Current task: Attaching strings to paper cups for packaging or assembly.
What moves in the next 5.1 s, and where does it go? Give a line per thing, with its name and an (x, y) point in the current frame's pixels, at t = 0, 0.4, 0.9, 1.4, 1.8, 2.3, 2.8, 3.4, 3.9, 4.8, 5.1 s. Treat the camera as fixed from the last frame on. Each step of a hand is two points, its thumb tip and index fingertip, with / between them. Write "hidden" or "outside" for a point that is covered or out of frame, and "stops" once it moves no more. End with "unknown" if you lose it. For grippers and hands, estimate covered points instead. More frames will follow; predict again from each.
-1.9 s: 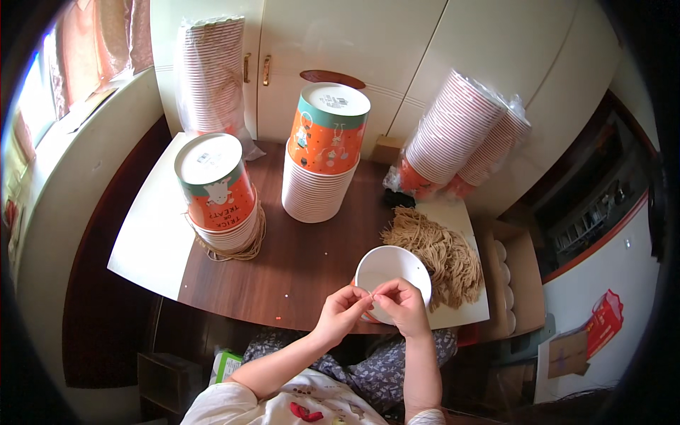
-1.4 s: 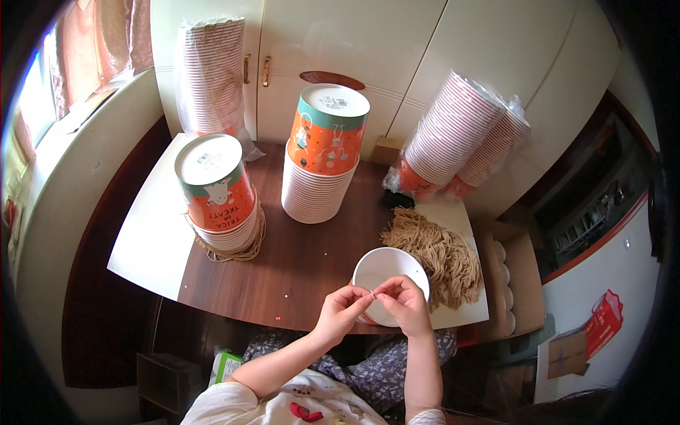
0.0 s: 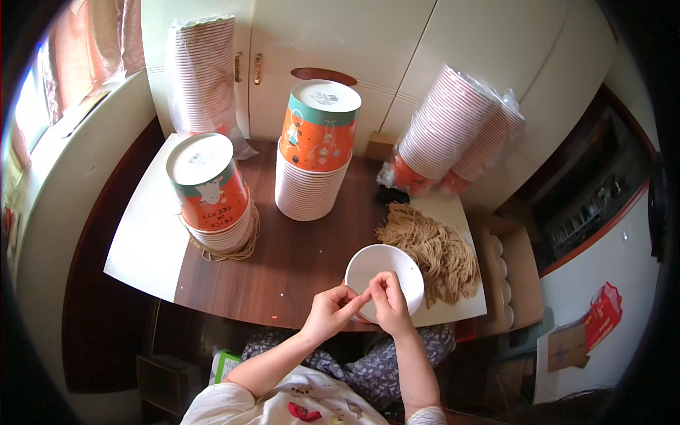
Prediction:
piece of tan twine: (368, 293) (362, 299) (362, 298) (358, 303) (358, 300) (358, 308) stops
left hand: (364, 297)/(361, 304) (356, 297)/(356, 298) (354, 296)/(354, 297) (352, 302)/(353, 302) (351, 306)/(351, 302) (355, 308)/(360, 305) (355, 318)/(356, 308) (350, 314)/(357, 316) (352, 314)/(351, 312) (353, 315)/(356, 313) (351, 309)/(354, 312)
right hand: (371, 284)/(370, 284) (365, 290)/(366, 290) (368, 297)/(374, 293) (359, 304)/(365, 303) (366, 304)/(370, 302) (363, 306)/(368, 306) (362, 311)/(366, 313) (361, 314)/(366, 307) (366, 307)/(363, 307) stops

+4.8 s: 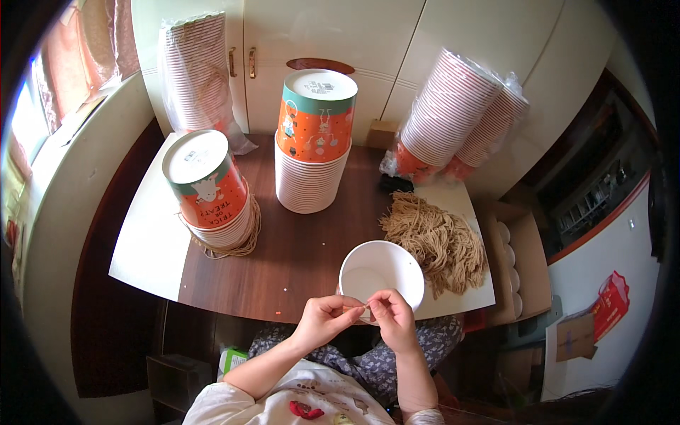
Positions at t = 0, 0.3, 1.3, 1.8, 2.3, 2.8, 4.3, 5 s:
piece of tan twine: (367, 306) (364, 306) (365, 309) (381, 289) (386, 262) (373, 257) (390, 241) (401, 221)
left hand: (357, 309)/(360, 307) (354, 304)/(358, 306) (353, 301)/(355, 305) (352, 299)/(355, 293) (370, 282)/(370, 275) (349, 283)/(348, 278) (342, 284)/(338, 278) (338, 287)/(336, 279)
right hand: (371, 302)/(368, 301) (370, 302)/(368, 302) (373, 302)/(373, 303) (407, 274)/(407, 260) (396, 244)/(396, 229) (393, 226)/(403, 222) (434, 207)/(440, 184) (456, 181)/(454, 167)

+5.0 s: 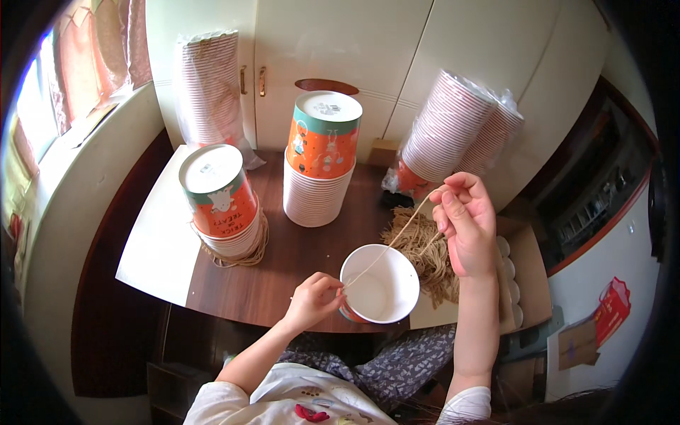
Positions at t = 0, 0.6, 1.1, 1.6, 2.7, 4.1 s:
piece of tan twine: (402, 231) (393, 227) (364, 273) (353, 287) (351, 285) (354, 291)
right hand: (449, 193)/(448, 180) (429, 192)/(428, 164) (389, 255)/(376, 233) (359, 293)/(358, 285) (351, 291)/(353, 286) (357, 280)/(359, 281)

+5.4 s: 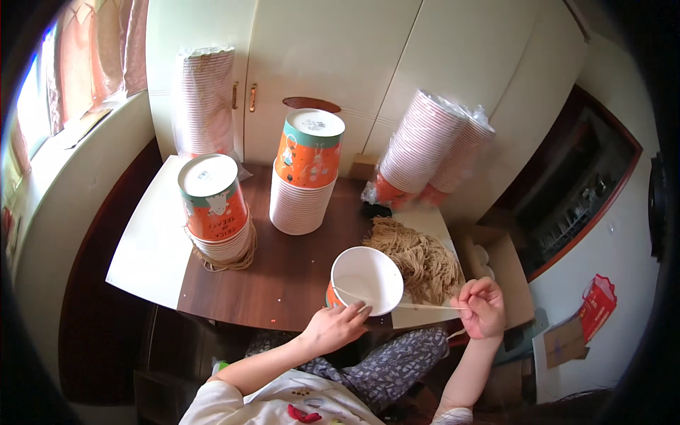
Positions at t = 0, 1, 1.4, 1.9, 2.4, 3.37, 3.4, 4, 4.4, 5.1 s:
orange paper bucket with white interior: (365, 282) (348, 281) (348, 281) (339, 300) (338, 303) (336, 303) (336, 303) (336, 303) (335, 286) (341, 276)
piece of tan twine: (409, 306) (369, 295) (335, 271) (345, 288) (348, 292) (347, 292) (347, 292) (344, 303) (333, 299) (339, 304)
left hand: (360, 327)/(365, 309) (366, 342)/(367, 333) (358, 310)/(359, 308) (362, 317)/(359, 321) (358, 322)/(356, 328) (357, 325)/(352, 329) (358, 325)/(352, 329) (342, 338)/(345, 325) (331, 337)/(346, 329) (300, 322)/(301, 323)
right hand: (472, 299)/(470, 293) (402, 321)/(404, 309) (389, 321)/(389, 310) (362, 345)/(367, 337) (353, 350)/(360, 341) (350, 349)/(357, 338) (350, 349)/(357, 338) (351, 350)/(356, 345) (344, 366)/(351, 358) (349, 326)/(346, 310)

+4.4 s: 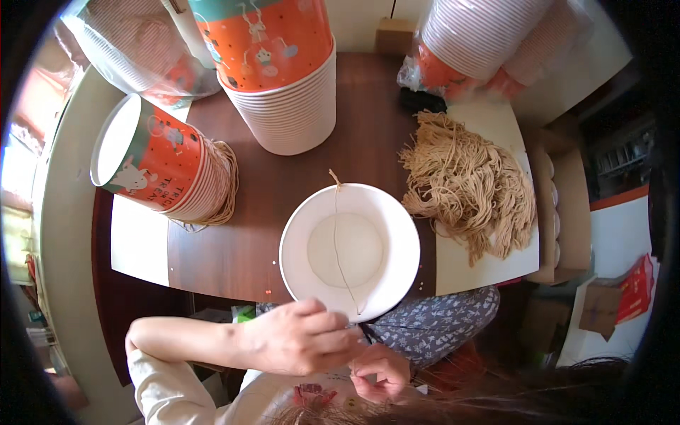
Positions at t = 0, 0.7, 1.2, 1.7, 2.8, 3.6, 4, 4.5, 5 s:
orange paper bucket with white interior: (350, 252) (351, 257) (383, 264) (378, 273) (390, 267) stops
piece of tan twine: (344, 276) (334, 326) (314, 323) (351, 312) (359, 319) (353, 302) (354, 296) stops
left hand: (329, 352)/(353, 342) (273, 348)/(275, 349) (234, 280)/(230, 283) (340, 307)/(340, 300) (344, 307)/(347, 308) (348, 311)/(347, 307) (345, 308)/(340, 300) (353, 315)/(349, 302) (338, 309)/(338, 307)
right hand: (351, 374)/(358, 371) (359, 338)/(354, 317) (346, 320)/(349, 300) (365, 319)/(356, 311) (377, 340)/(382, 341) (355, 323)/(360, 311) (355, 318)/(359, 314) (360, 310)/(366, 307) (360, 314)/(365, 308)

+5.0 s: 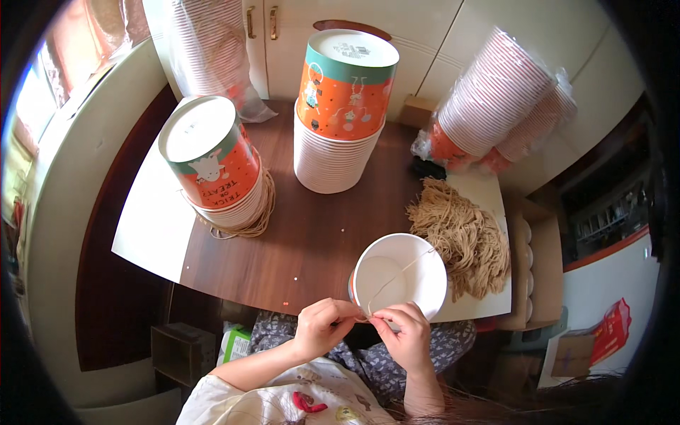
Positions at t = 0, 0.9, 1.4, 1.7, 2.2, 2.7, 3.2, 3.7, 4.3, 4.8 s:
piece of tan twine: (371, 302) (372, 300) (372, 299) (372, 299) (372, 299) (372, 300) (371, 317) (375, 307) (373, 315) (373, 316)
left hand: (354, 317)/(357, 312) (364, 319)/(358, 316) (361, 319)/(357, 312) (360, 318)/(355, 310) (361, 318)/(356, 310) (365, 322)/(360, 311) (365, 326)/(368, 311) (367, 323)/(367, 317) stops

